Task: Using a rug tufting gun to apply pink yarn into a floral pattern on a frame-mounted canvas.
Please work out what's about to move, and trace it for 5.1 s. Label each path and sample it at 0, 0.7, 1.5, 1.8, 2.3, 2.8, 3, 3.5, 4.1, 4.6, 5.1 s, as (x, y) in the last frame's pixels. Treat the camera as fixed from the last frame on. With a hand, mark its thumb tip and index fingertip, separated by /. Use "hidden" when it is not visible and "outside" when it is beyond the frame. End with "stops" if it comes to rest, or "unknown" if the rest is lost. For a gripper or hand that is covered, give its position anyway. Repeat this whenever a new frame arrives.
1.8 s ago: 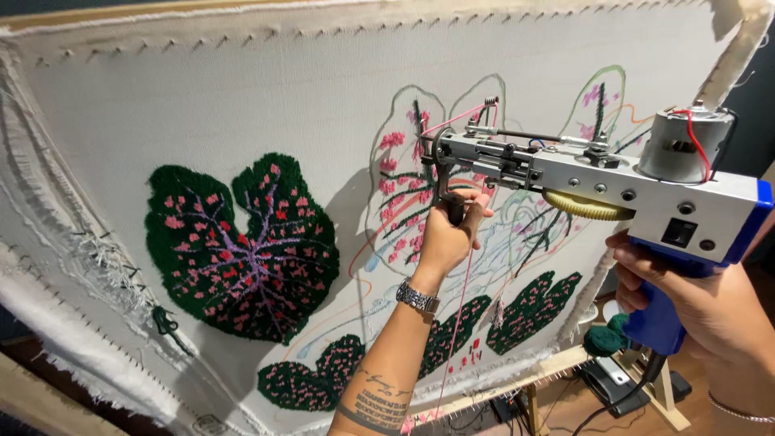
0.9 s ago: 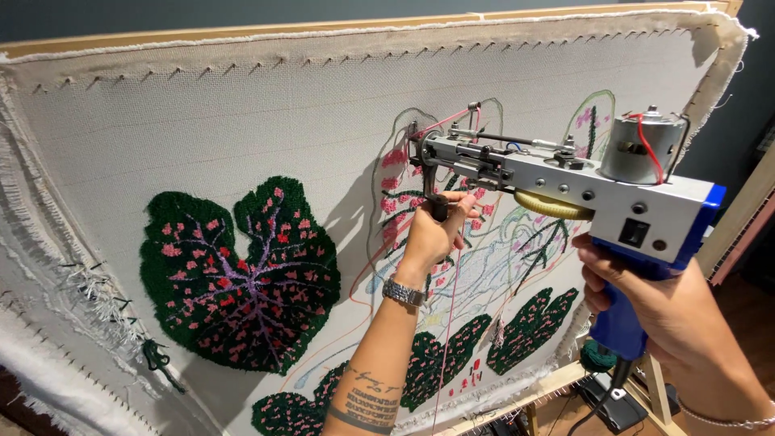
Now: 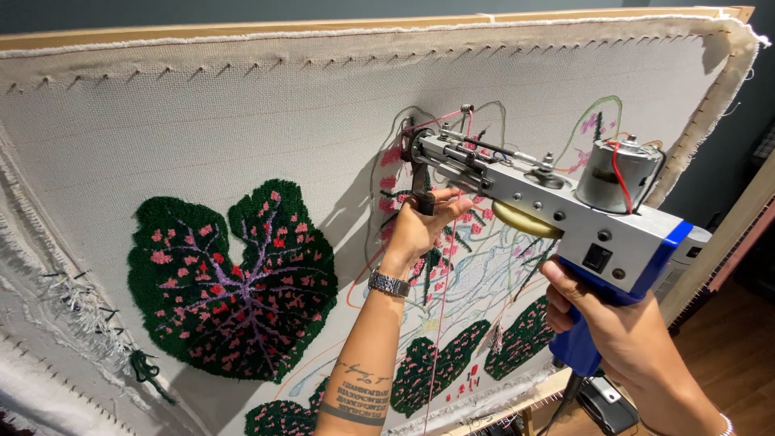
silver and blue tufting gun: (553, 208) (554, 223) (581, 246) (627, 266) (641, 279) (635, 283) (632, 275) (600, 238) (557, 236) (540, 236) (543, 236)
pink yarn strand: (446, 272) (456, 272) (477, 276) (509, 286) (515, 304) (506, 312) (503, 310) (488, 291) (467, 281) (457, 276) (448, 351)
left hand: (459, 205)/(460, 193) (462, 215)/(463, 200) (479, 235)/(483, 222) (505, 255)/(516, 240) (518, 281)/(525, 258) (520, 280)/(526, 267) (519, 267)/(526, 267) (497, 226)/(497, 238) (467, 210)/(469, 219) (451, 202)/(456, 215) (448, 206)/(451, 214)
right hand: (552, 269)/(556, 270) (557, 294)/(546, 280) (609, 318)/(568, 300) (691, 343)/(618, 321) (734, 350)/(651, 329) (731, 361)/(644, 342) (732, 352)/(645, 333) (669, 306)/(604, 294) (589, 294)/(561, 272) (547, 314)/(542, 289) (549, 310)/(540, 294)

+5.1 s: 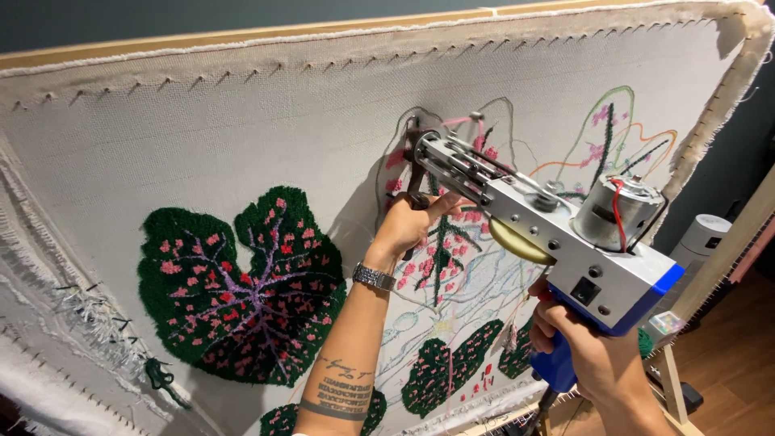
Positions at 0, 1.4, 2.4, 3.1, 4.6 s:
silver and blue tufting gun: (545, 228) (594, 240) (590, 227) (599, 283) (418, 356)
pink yarn strand: (452, 345) (484, 291) (478, 288) (471, 305) (352, 410)
left hand: (448, 200)/(452, 208) (490, 232)/(504, 239) (487, 229)/(502, 235) (480, 253)/(489, 267) (331, 350)/(330, 353)
right hand: (550, 303)/(542, 287) (632, 336)/(613, 313) (624, 324)/(600, 303) (692, 382)/(614, 337) (422, 154)/(432, 158)

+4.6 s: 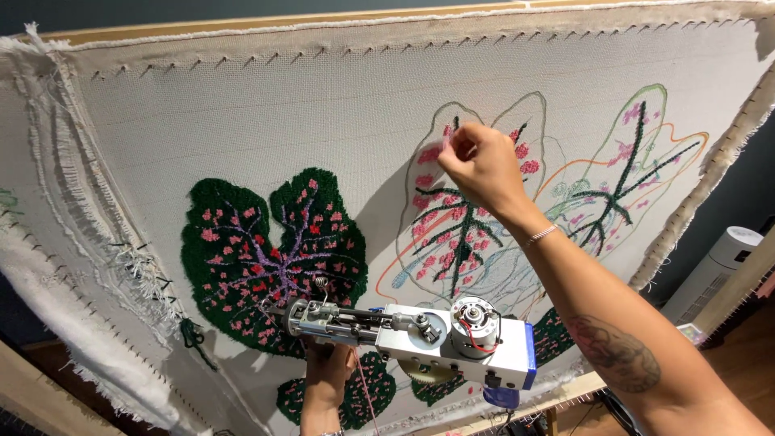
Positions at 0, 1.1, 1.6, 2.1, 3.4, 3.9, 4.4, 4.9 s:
silver and blue tufting gun: (430, 342) (397, 414) outside outside outside outside outside outside
pink yarn strand: (364, 388) (430, 350) (512, 352) (620, 433) (481, 340) (440, 354) (434, 367) (435, 371)
left hand: (347, 330)/(346, 333) (416, 353)/(424, 360) (430, 372)/(430, 383) (419, 364)/(419, 381) (405, 359)/(405, 369) (413, 370)/(412, 385) (403, 376)/(410, 386) (402, 377)/(413, 380)
right hand: (445, 143)/(455, 148) (437, 364)/(428, 356) (597, 340)/(596, 349) outside (495, 340)/(491, 340) (454, 359)/(448, 362) (441, 380)/(441, 382) (434, 370)/(435, 352)

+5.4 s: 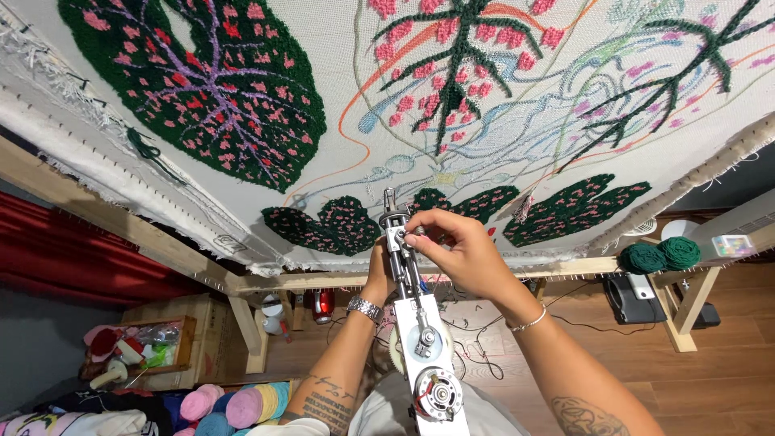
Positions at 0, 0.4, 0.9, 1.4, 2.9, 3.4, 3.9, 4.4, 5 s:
silver and blue tufting gun: (421, 331) (423, 333) (427, 336) (436, 340) (434, 341) (432, 342) (424, 337) stops
pink yarn strand: (412, 235) (418, 224) (444, 227) (456, 242) (443, 245) (439, 245) (419, 225) (419, 215) (412, 210)
wire yarn threader with tassel: (524, 207) (524, 207) (524, 207) (529, 193) (411, 177) (394, 197) (374, 178) (363, 190) (342, 193)
left hand: (399, 236)/(412, 237) (398, 233)/(414, 232) (413, 228)/(435, 221) (434, 238)/(451, 238) (417, 226)/(441, 228) (410, 224)/(431, 209) (388, 220)/(410, 191) (397, 218)/(417, 204) (396, 219)/(417, 219)
right hand: (412, 240)/(411, 228) (429, 225)/(418, 214) (456, 216)/(457, 213) (503, 193)/(505, 192) (429, 191)/(414, 178) (431, 193)/(423, 184) (441, 216)/(435, 205) (450, 200)/(447, 193) (419, 197)/(417, 188)

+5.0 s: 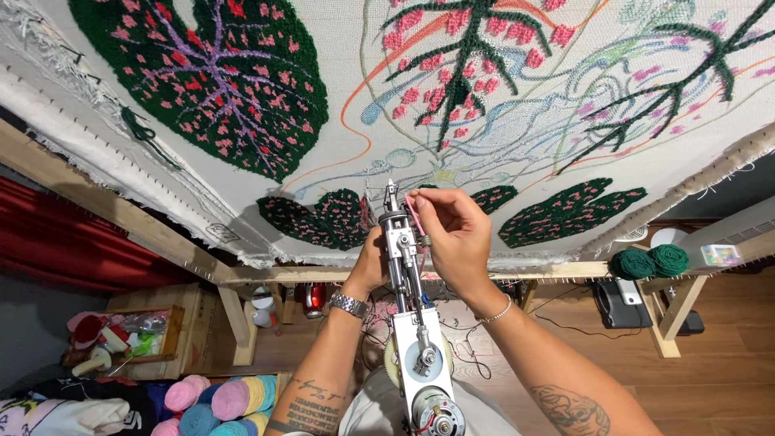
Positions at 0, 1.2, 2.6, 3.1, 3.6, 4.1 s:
pink yarn strand: (415, 216) (425, 211) (440, 221) (496, 226) (407, 229) (415, 227)
wire yarn threader with tassel: (367, 206) hidden hidden hidden (534, 191) (531, 199)
left hand: (395, 223)/(416, 223) (413, 223)/(438, 215) (426, 226)/(443, 233) (401, 230)/(419, 239) (387, 230)/(406, 238) (416, 267)/(414, 257)
right hand: (423, 203)/(421, 194) (424, 197)/(408, 196) (459, 253)/(455, 255) (581, 205)/(579, 207) (591, 158)/(599, 161) (558, 167)/(573, 165)

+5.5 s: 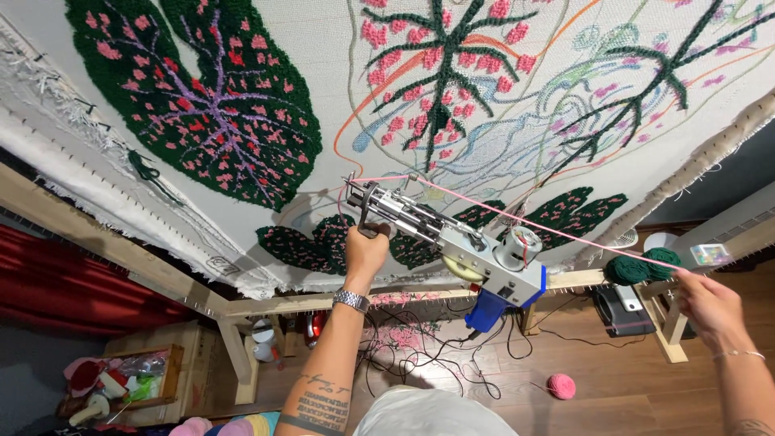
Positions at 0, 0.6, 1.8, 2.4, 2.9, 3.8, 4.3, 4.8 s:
silver and blue tufting gun: (466, 248) (459, 245) (528, 207) (456, 178) (212, 168) (328, 218) (454, 170) (564, 172)
pink yarn strand: (545, 230) (618, 291) (472, 263) (413, 246) (459, 288) (305, 250) (340, 104) (441, 218)
left hand: (386, 226)/(386, 235) (378, 233)/(378, 242) (452, 212)/(439, 203) (375, 188)/(389, 195) (165, 202)/(172, 207) (277, 224)/(274, 232) (371, 176)/(383, 181) (454, 157)/(456, 160)
right hand: (680, 270)/(671, 274) (716, 300)/(711, 310) (556, 260)/(556, 237) (606, 279)/(588, 261) (748, 402)/(743, 398) (535, 259)/(511, 198) (507, 250)/(494, 219) (583, 254)/(576, 237)

